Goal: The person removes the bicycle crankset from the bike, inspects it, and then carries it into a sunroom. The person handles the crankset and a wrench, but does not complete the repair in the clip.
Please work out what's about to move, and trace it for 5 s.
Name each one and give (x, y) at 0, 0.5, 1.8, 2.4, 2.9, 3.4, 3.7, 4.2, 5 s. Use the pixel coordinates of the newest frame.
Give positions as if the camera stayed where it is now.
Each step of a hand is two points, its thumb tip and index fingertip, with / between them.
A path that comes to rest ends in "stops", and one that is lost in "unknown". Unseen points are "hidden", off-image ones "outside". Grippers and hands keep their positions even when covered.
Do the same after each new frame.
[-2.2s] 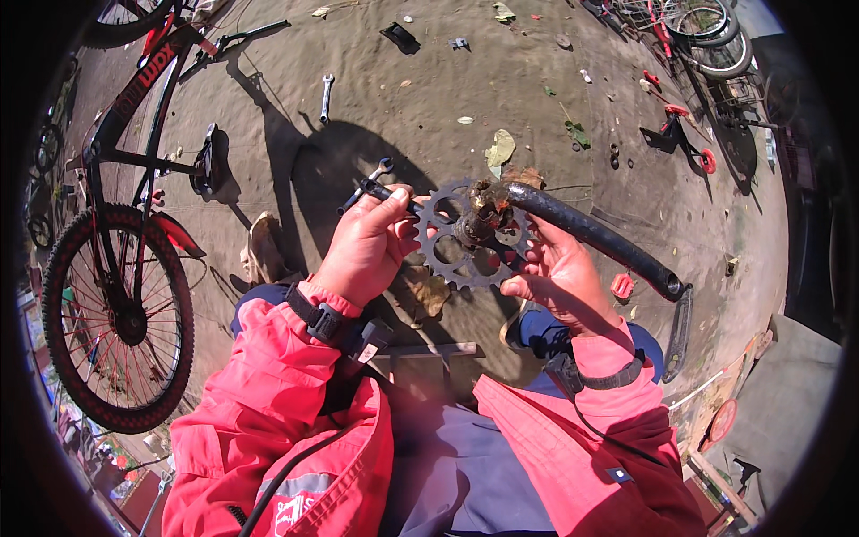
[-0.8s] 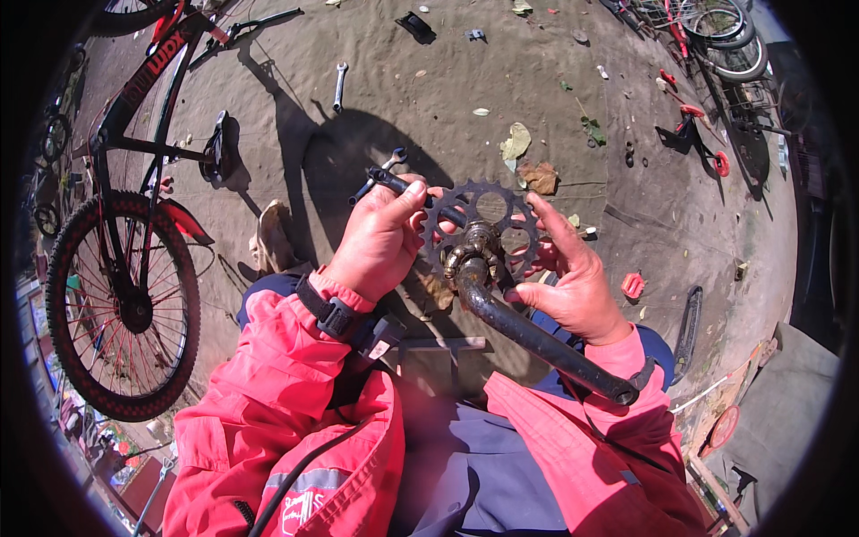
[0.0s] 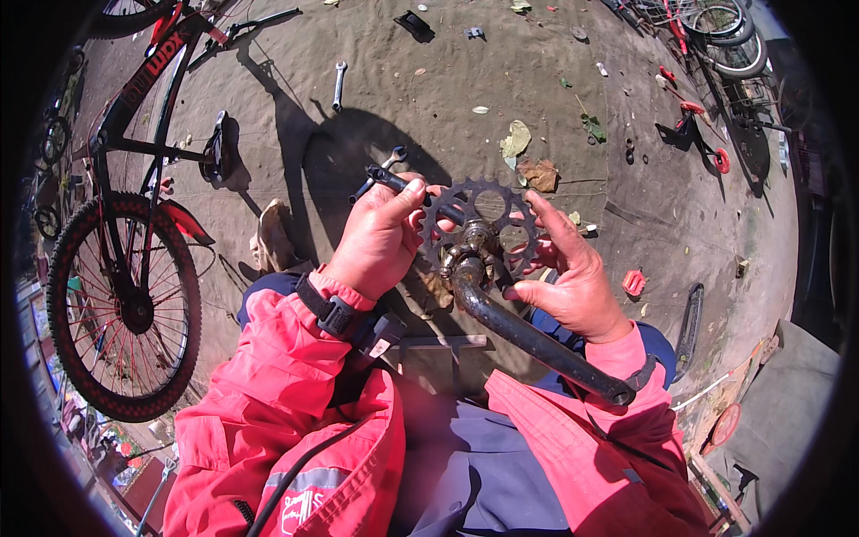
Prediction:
black bicycle crankset with chainring: (478, 240) (477, 239) (461, 239) (460, 237) (453, 238) (452, 226) (455, 233) (614, 303) (794, 365)
left hand: (415, 180)/(425, 184) (415, 181)/(425, 181) (407, 186)/(413, 187) (405, 189)/(414, 189) (399, 191)/(411, 188) (400, 183)/(408, 185) (401, 186)/(415, 194) (495, 222)/(500, 217) (778, 307)/(779, 310)
right hand: (512, 296)/(527, 194) (514, 295)/(528, 194) (504, 294)/(516, 200) (500, 294)/(512, 198) (496, 293)/(509, 198) (493, 275)/(516, 180) (498, 288)/(517, 177) (663, 431)/(697, 219) (791, 438)/(803, 316)

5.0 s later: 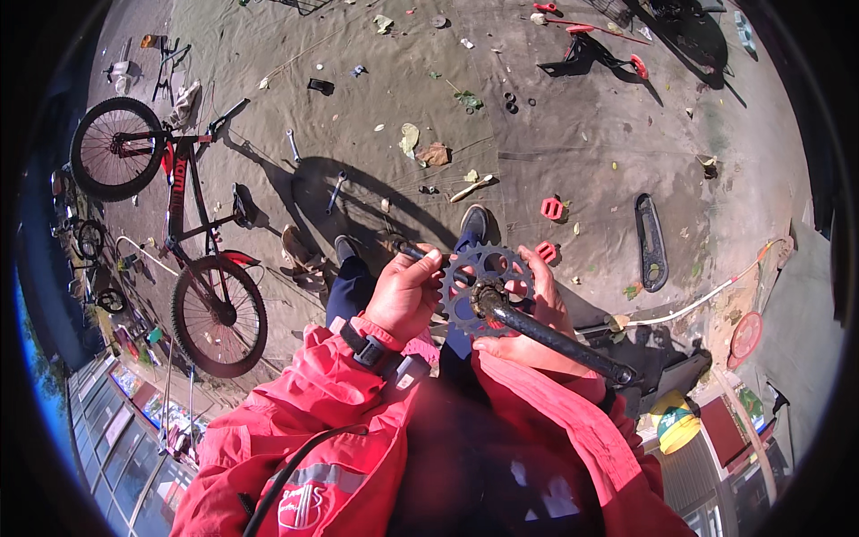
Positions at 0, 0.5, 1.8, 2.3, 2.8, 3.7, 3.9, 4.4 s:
black bicycle crankset with chainring: (486, 291) (513, 282) (315, 218) (256, 268) (179, 386) (184, 445) (198, 458) (235, 492)
left hand: (433, 253)/(438, 255) (452, 250)/(457, 250) (283, 242)/(295, 237) (252, 312)/(256, 296) (209, 408)/(205, 392) (345, 432)/(355, 423) (353, 436)/(361, 427) (375, 480)/(380, 474)
right hand: (477, 349)/(521, 251) (496, 342)/(536, 240) (337, 288)/(310, 159) (280, 340)/(240, 202) (191, 425)/(163, 343) (179, 452)/(176, 434) (193, 465)/(191, 448) (233, 499)/(227, 484)

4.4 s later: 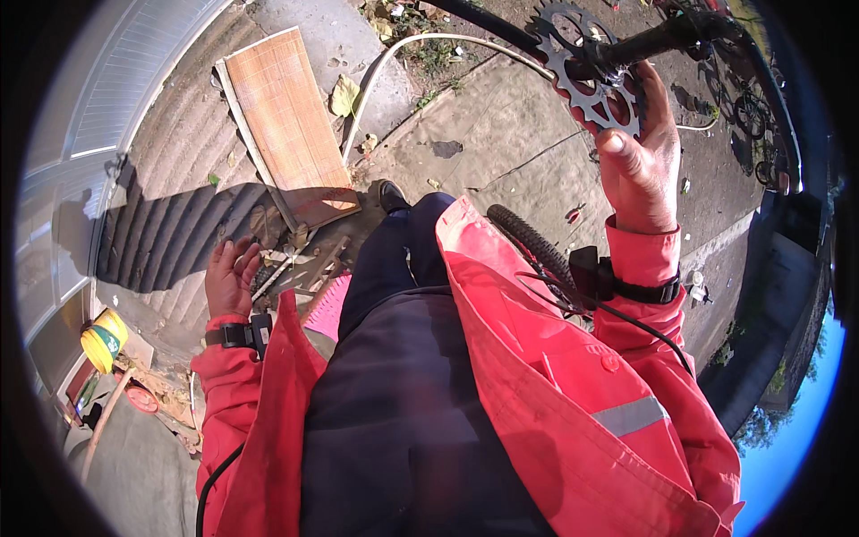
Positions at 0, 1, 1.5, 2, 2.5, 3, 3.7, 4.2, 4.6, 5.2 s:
aluminium-framed glass door: (51, 242) (51, 242) (51, 242) (51, 242) hidden hidden hidden (74, 429) (83, 428) hidden
left hand: (229, 245)/(233, 239) (43, 208)/(42, 204) unknown

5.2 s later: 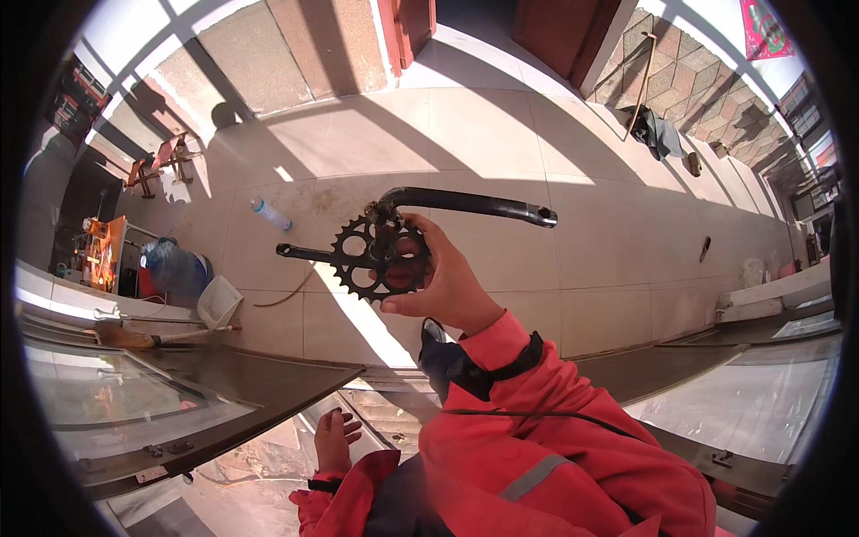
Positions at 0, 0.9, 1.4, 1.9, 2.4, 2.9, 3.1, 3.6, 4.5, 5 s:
black bicycle crankset with chainring: (383, 255) (586, 118) (645, 110) (720, 147) (761, 143) (783, 159) (786, 169) (795, 176) (809, 195) (814, 203)
left hand: (334, 411)/(339, 410) (340, 229)/(342, 241) (395, 148)/(391, 164) (558, 100)/(554, 105) (626, 92)/(620, 98) (719, 117)/(714, 121) (756, 135)/(752, 139) (786, 156)/(785, 161) (803, 181)/(802, 183) (811, 191)/(810, 195)
right hand: (384, 304)/(400, 221) (583, 139)/(604, 116) (638, 121)/(665, 119) (713, 147)/(731, 158) (759, 137)/(765, 154) (782, 151)/(784, 167) (784, 164)/(790, 178) (796, 173)/(797, 181) (812, 194)/(810, 196) (815, 203)/(814, 207)

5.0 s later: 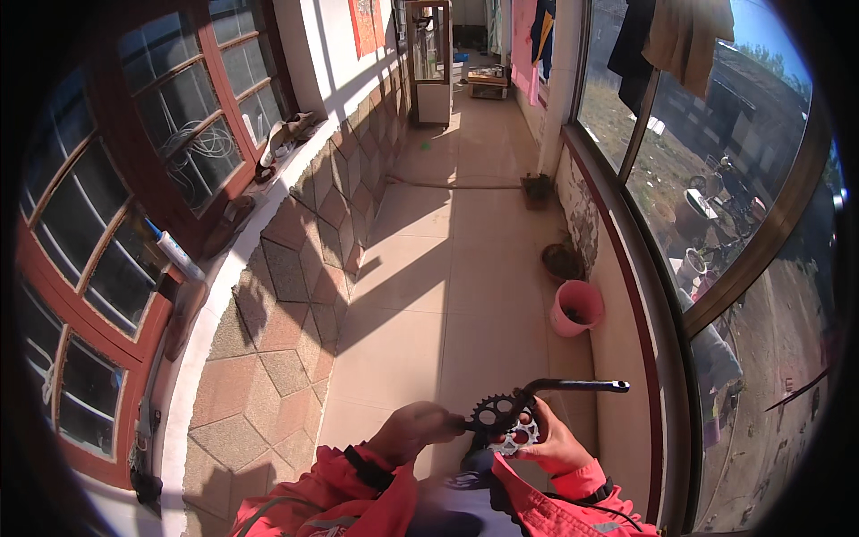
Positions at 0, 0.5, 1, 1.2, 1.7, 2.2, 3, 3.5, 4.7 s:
black bicycle crankset with chainring: (505, 423) (495, 226) (489, 143) (490, 130) (494, 98) (492, 79) (500, 66) (500, 58) (487, 47)
left hand: (440, 413)/(454, 416) (449, 230)/(454, 234) (460, 145)/(463, 151) (463, 132)/(467, 140) (435, 131)/(437, 138) (442, 107)/(442, 115) (458, 95)/(457, 101) (466, 80)/(465, 85) (463, 63)/(462, 66)
right hand: (514, 454)/(520, 396) (505, 230)/(497, 212) (496, 137)/(498, 137) (495, 123)/(495, 123) (497, 96)/(498, 97) (495, 77)/(495, 79) (502, 64)/(502, 66) (502, 56)/(503, 59) (488, 44)/(489, 49)

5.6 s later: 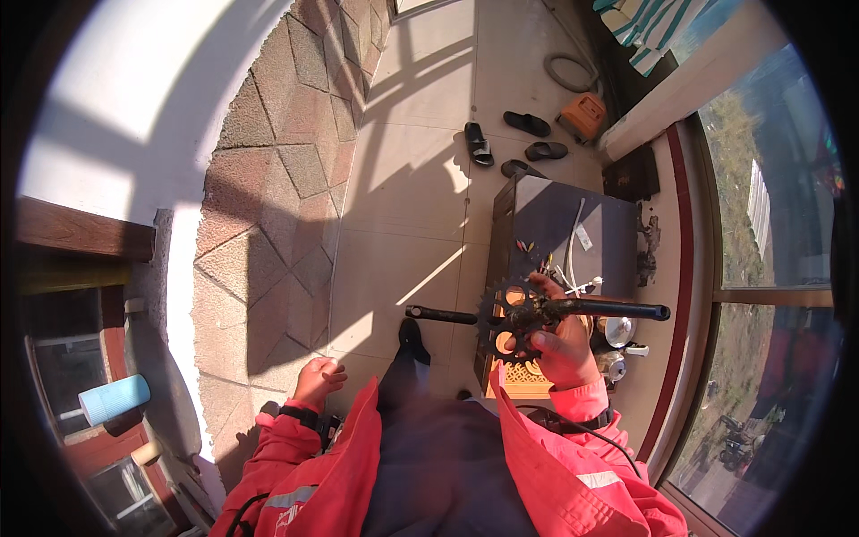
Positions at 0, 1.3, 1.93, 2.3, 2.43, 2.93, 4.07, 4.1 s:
black bicycle crankset with chainring: (518, 320) outside outside outside outside outside outside outside
left hand: (338, 363)/(340, 364) outside outside outside outside outside outside outside
right hand: (539, 339)/(532, 278) outside outside outside outside outside outside outside

